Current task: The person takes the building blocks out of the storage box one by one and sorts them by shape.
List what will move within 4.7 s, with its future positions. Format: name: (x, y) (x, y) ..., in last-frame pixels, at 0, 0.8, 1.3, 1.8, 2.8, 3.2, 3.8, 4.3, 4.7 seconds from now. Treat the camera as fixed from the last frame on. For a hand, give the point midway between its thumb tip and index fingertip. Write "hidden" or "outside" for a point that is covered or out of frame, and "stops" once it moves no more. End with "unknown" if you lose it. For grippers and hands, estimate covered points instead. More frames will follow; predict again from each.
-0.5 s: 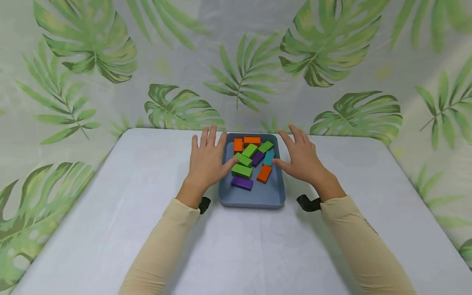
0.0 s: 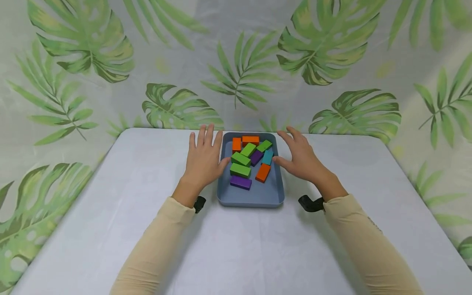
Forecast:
left hand: (230, 145) (219, 151) (223, 149) (226, 156) stops
right hand: (279, 146) (299, 154) (301, 153) (299, 153) (256, 152) (244, 154) (239, 166) (241, 171) (240, 171)

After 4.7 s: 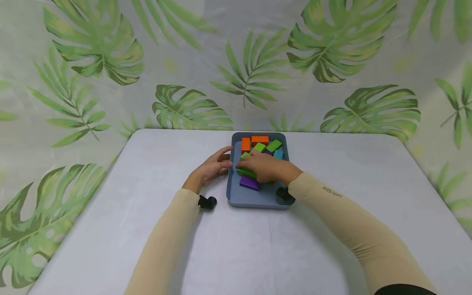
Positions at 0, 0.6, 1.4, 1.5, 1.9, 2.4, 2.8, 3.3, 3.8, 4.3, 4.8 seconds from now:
thick green block: (246, 172) (246, 160) (268, 146) (273, 143) (285, 137) (294, 137) (301, 138) (300, 142) (295, 144) (295, 146) (295, 149)
right hand: (249, 171) (244, 160) (267, 145) (272, 142) (285, 138) (295, 137) (301, 139) (301, 142) (297, 144) stops

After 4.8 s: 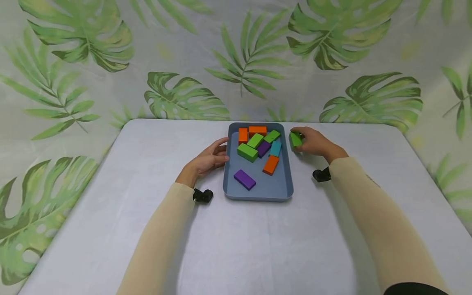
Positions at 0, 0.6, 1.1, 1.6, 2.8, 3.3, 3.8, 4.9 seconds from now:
thick green block: (247, 152) (247, 152) (247, 152) (247, 152) (245, 153) (241, 157) (241, 152) (275, 136)
right hand: (296, 140) (295, 134) (281, 128) (265, 130) (248, 151) (242, 156) (241, 152) (275, 136)

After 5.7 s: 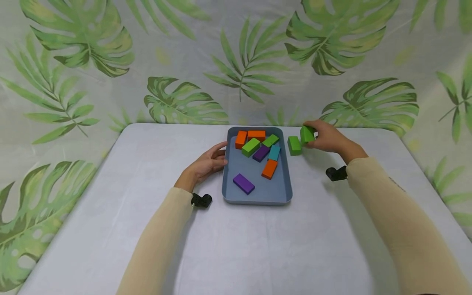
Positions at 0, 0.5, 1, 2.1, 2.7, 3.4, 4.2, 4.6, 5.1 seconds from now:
thick green block: (307, 135) (311, 137) (308, 143) stops
right hand: (306, 135) (312, 137) (310, 141) (307, 144) (306, 142) (288, 127) (256, 139) (253, 146) (250, 147)

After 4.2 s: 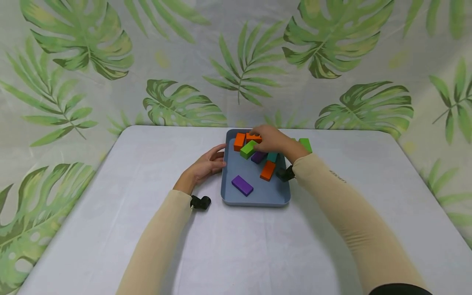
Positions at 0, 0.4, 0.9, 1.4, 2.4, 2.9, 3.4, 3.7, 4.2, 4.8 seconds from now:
thick green block: (249, 149) (248, 149) (246, 150) (245, 151) (249, 146) (259, 144) (277, 134) (290, 134) (312, 129) (326, 137)
right hand: (254, 141) (251, 148) (249, 149) (246, 150) (248, 145) (259, 144) (277, 136) (291, 134) (311, 130) (324, 137)

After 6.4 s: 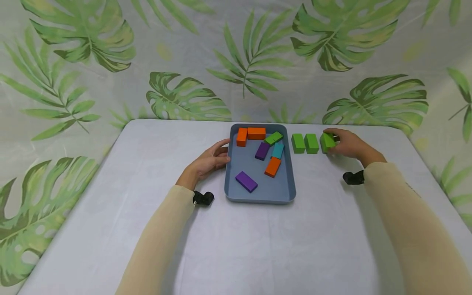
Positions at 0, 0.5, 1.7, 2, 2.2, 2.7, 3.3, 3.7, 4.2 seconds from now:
right hand: (326, 142) (327, 142) (269, 128) (256, 136) (253, 137) (248, 136) (244, 138) (241, 140) (242, 141)

